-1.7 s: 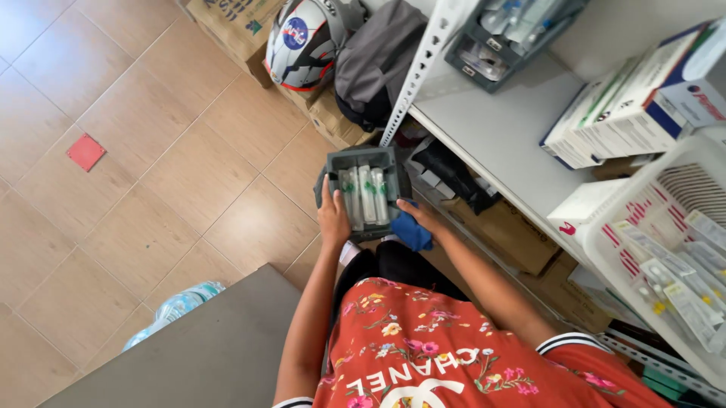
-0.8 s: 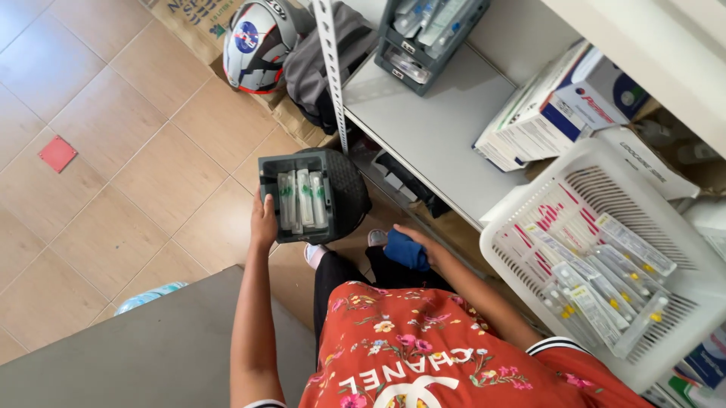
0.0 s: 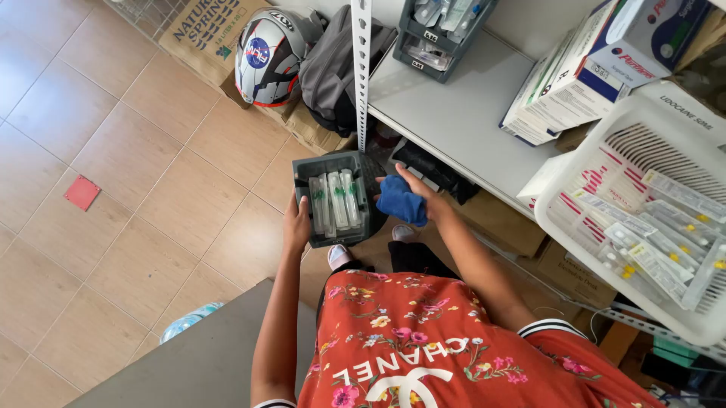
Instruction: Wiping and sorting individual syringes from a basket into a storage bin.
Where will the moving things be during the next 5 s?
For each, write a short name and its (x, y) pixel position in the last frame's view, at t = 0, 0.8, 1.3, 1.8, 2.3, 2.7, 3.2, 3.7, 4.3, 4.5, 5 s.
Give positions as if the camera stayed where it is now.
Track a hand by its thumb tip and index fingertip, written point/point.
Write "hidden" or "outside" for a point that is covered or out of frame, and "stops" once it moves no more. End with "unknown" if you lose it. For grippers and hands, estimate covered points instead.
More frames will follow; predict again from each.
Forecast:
stack of gray bins with green-capped syringes on top: (332, 199) (326, 199) (325, 201) (337, 205) (332, 229) (337, 241) (390, 250) (453, 215) (500, 122) (496, 104) (506, 91)
blue cloth: (400, 201) (410, 213) (391, 221) (407, 235) (374, 244) (401, 252) (439, 262) (483, 274) (472, 225) (455, 226) (442, 200)
left hand: (305, 196)/(300, 182) (300, 198)/(297, 188) (302, 201)/(292, 191) (280, 213)/(290, 208) (300, 227)/(312, 227) (309, 238)/(317, 236) (343, 235)/(346, 226) (395, 198)/(399, 205) (447, 122)/(451, 127) (450, 107)/(454, 111) (423, 81)/(421, 89)
right hand: (400, 162)/(378, 181) (408, 180)/(387, 197) (378, 192)/(367, 190) (384, 219)/(378, 214) (348, 195)/(347, 199) (356, 187)/(354, 189) (434, 244)/(425, 239) (480, 201)/(470, 194) (492, 201)/(507, 188) (469, 196)/(482, 186) (435, 171)/(461, 147)

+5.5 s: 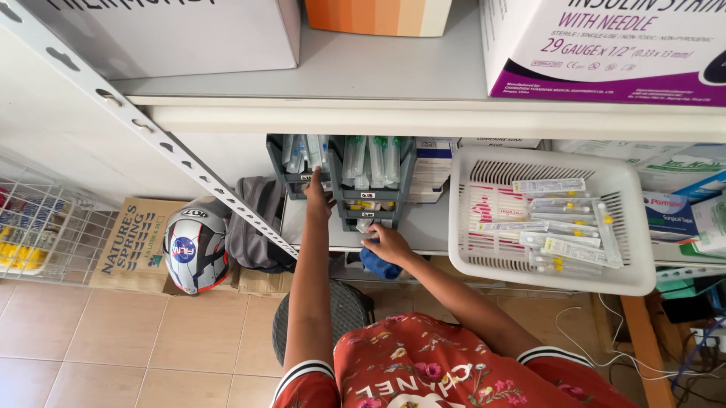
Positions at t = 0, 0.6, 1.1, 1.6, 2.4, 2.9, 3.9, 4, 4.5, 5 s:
stack of gray bins with green-capped syringes on top: (371, 181) (374, 174) (376, 167) (376, 148) stops
gray bin of blue-capped syringes: (302, 156) (306, 158) (305, 165) (313, 191) (335, 256) (310, 317) (300, 324) (310, 323) (371, 315) (365, 314)
small gray storage bin: (302, 190) (306, 190) (309, 212) (329, 240) (332, 304) (292, 339) (277, 341) (276, 330) (298, 316) (288, 353)
blue cloth: (379, 263) (381, 244) (377, 234) (377, 254) (388, 309) (370, 345) (372, 347) (373, 346) (415, 346) (408, 341)
bunch of pink syringe packets: hidden hidden hidden hidden hidden hidden hidden hidden (304, 318) (293, 353)
left hand: (317, 168)/(315, 179) (309, 166)/(316, 167) (312, 190)/(316, 192) (325, 222)/(330, 219) (354, 293)/(356, 284) (289, 354)/(285, 344) (300, 352)/(289, 343) (312, 350)/(298, 340) (289, 326)/(268, 336) (282, 373)/(279, 369)
right hand: (363, 242)/(370, 230) (368, 221)/(376, 202) (366, 215)/(367, 207) (363, 227)/(361, 221) (372, 277)/(372, 268) (354, 321)/(352, 306) (344, 336)/(339, 311) (347, 333)/(351, 316) (401, 320)/(411, 325) (391, 318)/(401, 319)

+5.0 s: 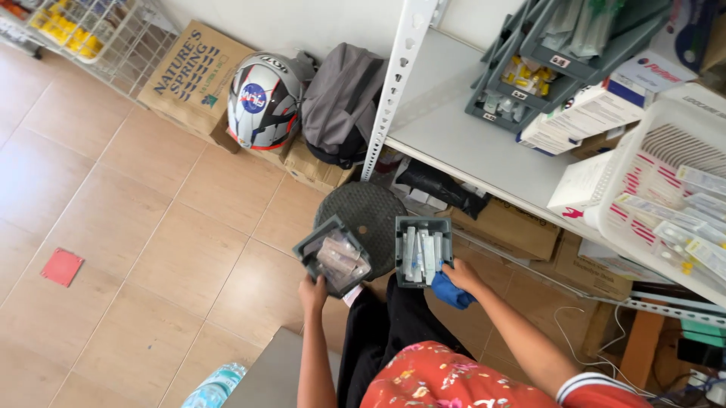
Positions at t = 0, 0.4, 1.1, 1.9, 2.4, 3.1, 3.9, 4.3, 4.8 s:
gray bin of blue-capped syringes: (423, 252) (380, 241) (369, 234) stops
small gray storage bin: (334, 258) (316, 306) (472, 275) outside outside outside outside outside outside
blue cloth: (450, 291) (411, 268) (507, 363) outside outside outside outside outside outside
bunch of pink syringe packets: (339, 261) (324, 306) (463, 279) outside outside (690, 210) (673, 237) (654, 179) (686, 239)
bunch of yellow-capped syringe packets: (686, 221) (686, 221) (686, 221) (686, 221) outside hidden hidden hidden hidden
left hand: (321, 274)/(317, 269) (307, 330)/(308, 329) (450, 280)/(437, 285) (714, 234)/outside outside outside/(704, 188) outside outside (718, 230)/outside
right hand: (442, 265)/(449, 269) (403, 244)/(409, 235) (492, 338)/(483, 295) outside outside outside outside outside outside

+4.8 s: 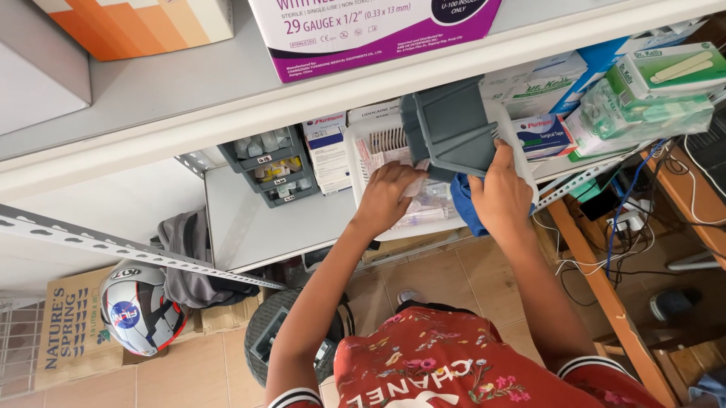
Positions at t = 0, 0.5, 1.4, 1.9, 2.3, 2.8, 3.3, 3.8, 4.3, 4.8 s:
small gray storage bin: (450, 128) (465, 131) (460, 133) (306, 294) (287, 337) (273, 343) stops
blue cloth: (466, 204) (476, 209) (482, 203) (377, 316) (357, 347) (322, 336) (315, 336) stops
bunch of pink syringe packets: (424, 198) (410, 195) (399, 191) stops
left hand: (406, 196)/(424, 173) (388, 205)/(390, 179) (374, 197)/(368, 172) (219, 380)/(228, 359) (274, 378)/(252, 369) (272, 373)/(248, 370) (267, 369)/(250, 363) (264, 377)/(246, 372) stops
right hand: (471, 176)/(499, 143) (487, 175)/(515, 146) (493, 163)/(494, 156) (348, 286)/(356, 297) (324, 341)/(329, 324) (297, 325)/(304, 320) (293, 322)/(299, 316) stops

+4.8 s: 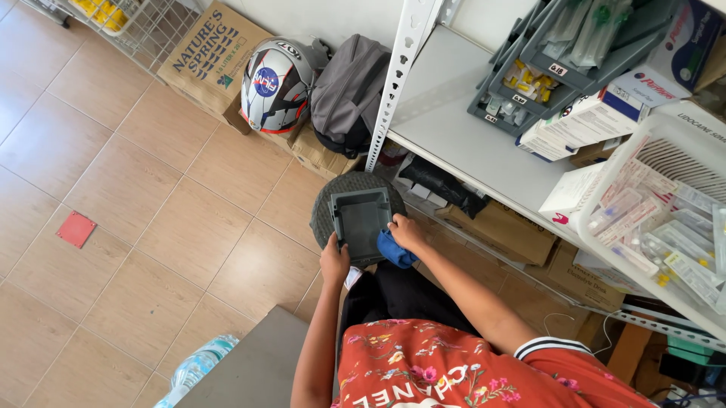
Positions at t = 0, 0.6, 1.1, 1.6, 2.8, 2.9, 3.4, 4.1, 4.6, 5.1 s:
small gray storage bin: (364, 224) (347, 226) (346, 222) (358, 222) (350, 226) (351, 225) (352, 228) (348, 234) (342, 232) (357, 254)
blue cloth: (395, 249) (383, 259) (379, 267) (388, 254) (385, 240) (385, 240) (384, 244) (386, 250) (380, 251) (469, 303)
left hand: (344, 245)/(334, 230) (328, 246)/(317, 235) (326, 243)/(319, 233) (346, 249)/(331, 238) (338, 254)/(332, 244) (339, 253)/(333, 244) (339, 251)/(335, 244) (340, 250)/(313, 236) (329, 247)/(307, 230) (435, 270)/(408, 238)
right hand: (389, 223)/(396, 228) (374, 233)/(379, 227) (372, 242)/(376, 222) (383, 229)/(390, 224) (374, 218)/(382, 214) (375, 218)/(382, 214) (375, 221)/(384, 217) (376, 225)/(384, 220) (369, 228)/(378, 223) (480, 271)/(467, 277)

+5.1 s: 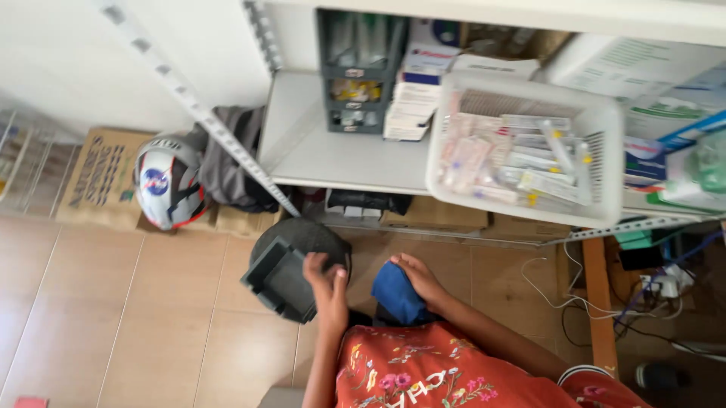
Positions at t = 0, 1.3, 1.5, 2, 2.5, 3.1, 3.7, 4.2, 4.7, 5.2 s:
blue cloth: (398, 292) (584, 182) (590, 181) (594, 202) (588, 194) (588, 181) (579, 221) (581, 264) (575, 243) (578, 204)
single pink syringe packet: hidden (534, 171) (522, 179) (558, 165) (552, 181) (544, 202) (520, 186) (527, 202) (530, 202) (539, 243)
left hand: (343, 274)/(312, 256) (525, 174)/(526, 156) (518, 191)/(515, 168) (550, 174)/(554, 164) (538, 188)/(544, 185) (560, 198)/(536, 179) (514, 188)/(521, 187) (521, 187)/(531, 181) (518, 197)/(528, 191) (513, 204)/(532, 203)
right hand: (395, 259)/(389, 269) (601, 171)/(583, 153) (609, 165)/(590, 150) (572, 207)/(604, 178) (568, 214)/(590, 188) (594, 177)/(588, 159) (577, 216)/(581, 188) (569, 258)/(577, 229) (566, 254)/(570, 224) (566, 228)/(573, 203)

